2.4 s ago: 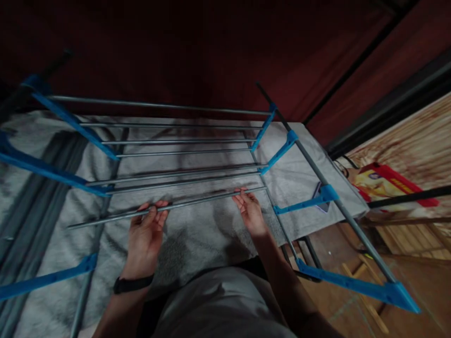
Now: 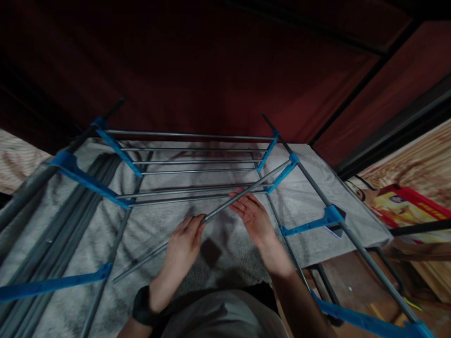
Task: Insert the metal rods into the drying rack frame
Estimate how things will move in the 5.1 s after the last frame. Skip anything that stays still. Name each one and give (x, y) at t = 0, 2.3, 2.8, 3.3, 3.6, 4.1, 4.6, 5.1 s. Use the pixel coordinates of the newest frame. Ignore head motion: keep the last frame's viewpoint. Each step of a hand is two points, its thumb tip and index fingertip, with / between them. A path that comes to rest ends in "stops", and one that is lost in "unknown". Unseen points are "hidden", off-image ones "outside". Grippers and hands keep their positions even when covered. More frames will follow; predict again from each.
left hand: (205, 227)/(207, 220) (146, 222)/(148, 225) (137, 227)/(134, 229) (137, 227)/(135, 229) (142, 229)/(139, 229) (174, 225)/(168, 225) (198, 225)/(191, 223) (199, 222)/(194, 229)
right hand: (243, 199)/(242, 195) (271, 204)/(277, 204) unknown

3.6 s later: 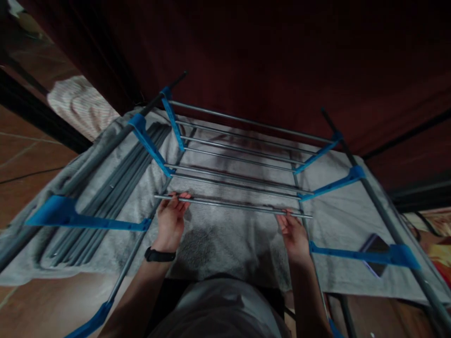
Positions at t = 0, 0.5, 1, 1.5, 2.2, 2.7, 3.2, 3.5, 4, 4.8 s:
thin gray metal rod: (231, 206) (230, 207) (235, 209) (235, 209) (235, 210) (235, 210) (242, 211) (241, 212) (240, 210) (231, 206)
left hand: (179, 196)/(177, 196) (204, 202)/(200, 200) (226, 209)/(220, 205) (229, 207)/(222, 211) (227, 210)/(221, 208) (221, 206)/(217, 209) (192, 199)/(193, 200) (173, 196)/(175, 197) (176, 197)/(177, 199) (206, 201)/(201, 209)
right hand: (287, 215)/(290, 215) (267, 214)/(270, 212) (259, 215)/(262, 216) (261, 216)/(263, 217) (263, 215)/(263, 216) (265, 216)/(265, 217) (270, 218)/(269, 217) (270, 217)/(268, 217) (269, 216)/(268, 218) (291, 214)/(288, 213)

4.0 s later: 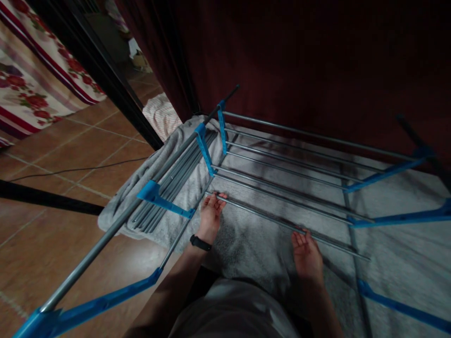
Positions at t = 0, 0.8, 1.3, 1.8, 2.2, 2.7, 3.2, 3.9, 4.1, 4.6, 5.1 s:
thin gray metal rod: (273, 219) (264, 213) (266, 213) (264, 213) (271, 217) (274, 220) (285, 223) (283, 224) (282, 223) (263, 217) (258, 211)
left hand: (216, 194)/(216, 195) (241, 202)/(236, 209) (241, 202)/(238, 207) (242, 204)/(238, 210) (249, 208)/(244, 214) (252, 211)/(251, 214) (231, 199)/(232, 200) (220, 196)/(221, 198) (226, 198)/(226, 200) (262, 218)/(257, 215) (253, 210)/(247, 211)
right hand: (307, 233)/(305, 235) (337, 237)/(331, 236) (355, 246)/(347, 243) (342, 241)/(339, 241) (324, 235)/(322, 236) (303, 230)/(304, 230) (310, 235)/(312, 239) (309, 238)/(311, 240) (307, 236)/(309, 240) (295, 229)/(295, 229) (342, 239)/(336, 239)

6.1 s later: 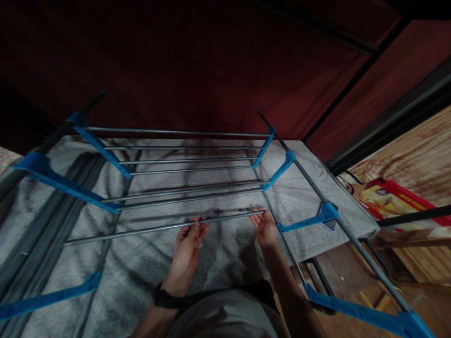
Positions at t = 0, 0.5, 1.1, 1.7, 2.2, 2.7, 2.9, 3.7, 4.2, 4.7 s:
thin gray metal rod: (182, 224) (180, 211) (191, 199) (193, 215) (192, 224) (194, 226) (193, 227) (191, 227) stops
left hand: (201, 222)/(195, 225) (221, 213)/(223, 212) (194, 208)/(196, 194) (185, 225)/(191, 217) (184, 230)/(191, 224) (187, 231)/(192, 228) (192, 231)/(193, 226) (189, 231)/(191, 229) (187, 231)/(190, 229) (193, 233)/(194, 227)
right hand: (265, 210)/(261, 211) (257, 216)/(257, 215) (237, 222)/(235, 222) (244, 214)/(245, 212) (253, 207)/(255, 206) (262, 201)/(265, 206) (261, 203)/(265, 206) (260, 205)/(262, 205) (258, 205)/(260, 206) (258, 209)/(258, 207)

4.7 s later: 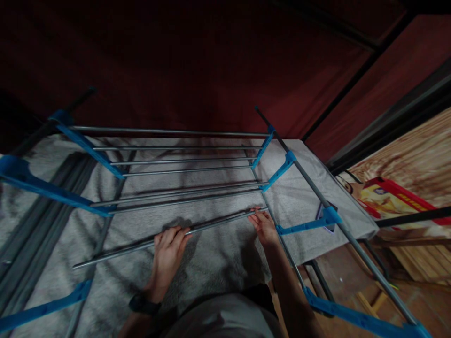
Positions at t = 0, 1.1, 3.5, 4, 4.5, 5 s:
thin gray metal rod: (185, 232) (185, 233) (197, 229) (194, 230) (195, 228) (197, 227)
left hand: (189, 237)/(190, 230) (188, 235)/(191, 234) (96, 250)/(100, 254) (106, 246)/(113, 249) (144, 234)/(145, 245) (145, 235)/(147, 242)
right hand: (256, 211)/(257, 209) (257, 210)/(257, 210) (262, 219)/(261, 215) unknown

